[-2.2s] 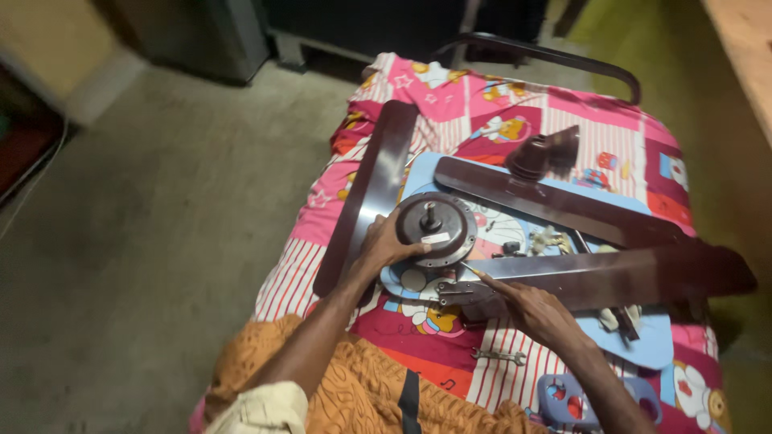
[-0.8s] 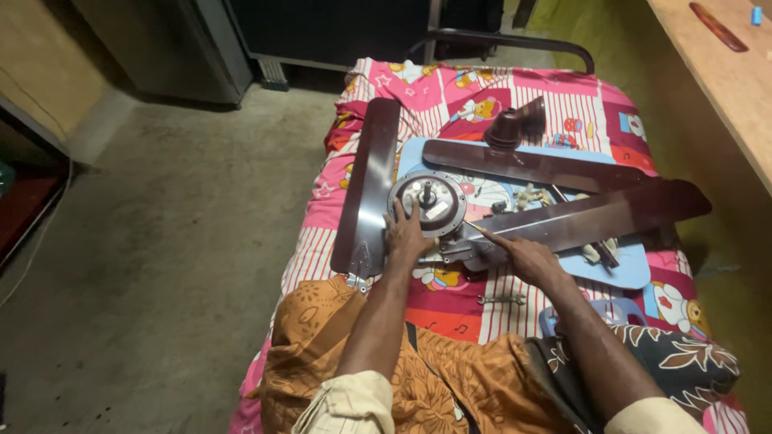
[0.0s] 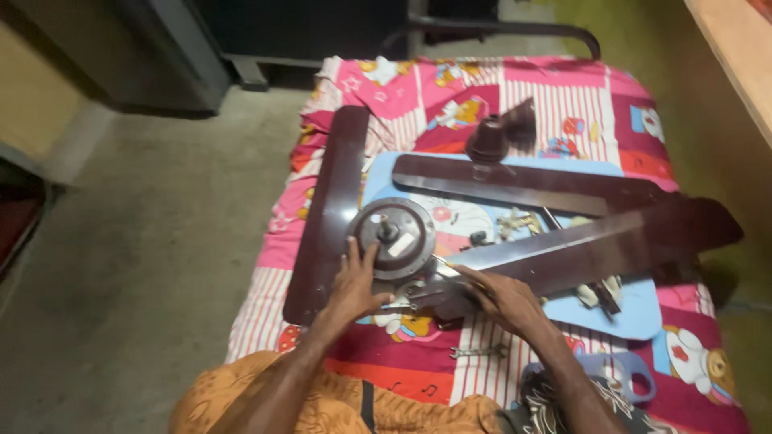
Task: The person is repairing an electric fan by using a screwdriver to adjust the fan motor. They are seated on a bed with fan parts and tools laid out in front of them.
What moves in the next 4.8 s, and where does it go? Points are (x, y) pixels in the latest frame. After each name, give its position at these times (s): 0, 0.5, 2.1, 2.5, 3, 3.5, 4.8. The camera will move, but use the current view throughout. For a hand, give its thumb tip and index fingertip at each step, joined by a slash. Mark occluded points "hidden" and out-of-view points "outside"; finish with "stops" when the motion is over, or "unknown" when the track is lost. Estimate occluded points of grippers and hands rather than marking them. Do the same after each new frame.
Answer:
yellow screwdriver with green handle: (462, 272) (463, 269) (453, 315) (452, 306) (459, 288) (446, 299) (446, 319)
left hand: (392, 301)/(373, 241) (394, 290)/(372, 238) (346, 305)/(348, 276) (386, 286)/(358, 235) (372, 253)/(345, 222) (385, 269)/(352, 222) (360, 371)/(360, 345)
right hand: (468, 289)/(458, 264) (471, 286)/(464, 266) outside (456, 331)/(464, 320) (473, 294)/(469, 285) (462, 301)/(461, 293) (462, 327)/(468, 310)

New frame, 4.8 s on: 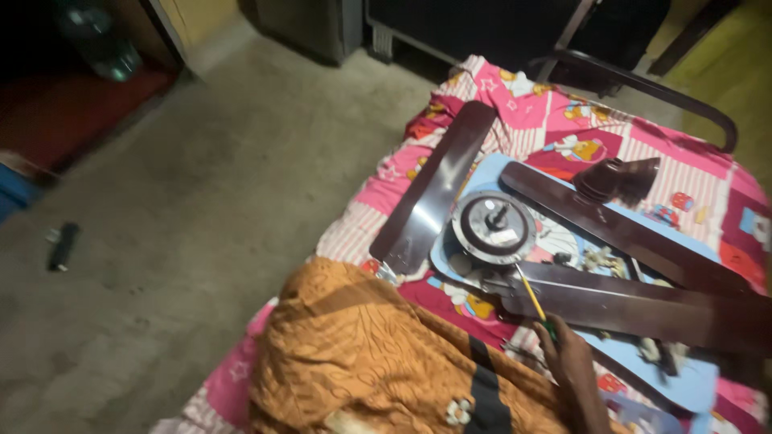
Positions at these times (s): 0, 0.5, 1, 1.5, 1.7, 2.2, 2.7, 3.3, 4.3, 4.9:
round dark brown fan motor: (495, 227) (495, 227) (509, 222) (506, 214) (509, 213) (511, 228) (517, 224) (508, 225) (508, 230) (503, 233)
yellow screwdriver with green handle: (538, 307) (561, 301) (576, 299) (565, 283) (569, 286) (589, 300) (592, 290) (586, 302) (592, 309) (574, 308)
left hand: (447, 313)/(449, 294) (512, 306)/(519, 298) (495, 239)/(484, 198) (497, 233)/(480, 198) (500, 236)/(481, 197) (496, 227)/(463, 184) (490, 237)/(473, 220) (489, 236)/(478, 187) (482, 237)/(455, 228) (482, 245)/(479, 198)
right hand: (538, 327)/(548, 316) (553, 319)/(562, 311) (572, 317)/(567, 310) (555, 309)/(562, 295) (559, 308)/(563, 297) (586, 321)/(593, 310) (584, 307)/(592, 300) (584, 323)/(589, 311) (588, 333)/(595, 318) (569, 335)/(567, 315)

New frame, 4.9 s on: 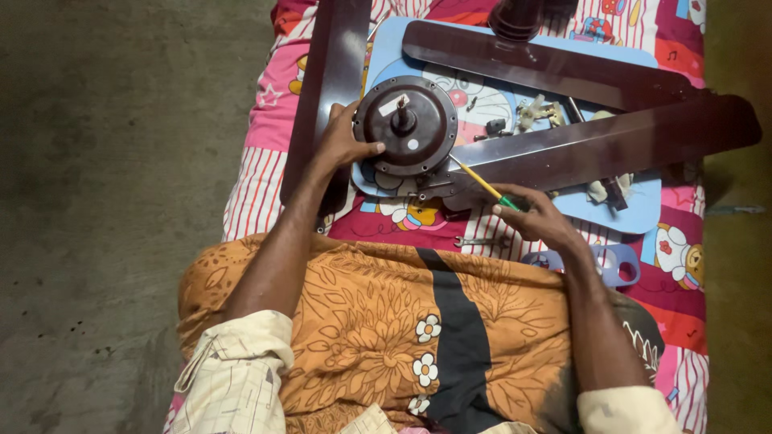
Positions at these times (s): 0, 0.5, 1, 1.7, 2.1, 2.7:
yellow screwdriver with green handle: (489, 188) (483, 184) (494, 169) (498, 188) (487, 179) (491, 184)
left hand: (386, 150)/(364, 96) (377, 115)/(353, 107) (382, 120)/(354, 113) (372, 117)/(351, 119) (368, 144)/(357, 154) (363, 131)/(352, 101)
right hand: (495, 210)/(489, 189) (495, 194)/(480, 181) (496, 191)/(502, 167) (511, 203)/(504, 190) (494, 197)/(485, 182) (502, 197)/(493, 181)

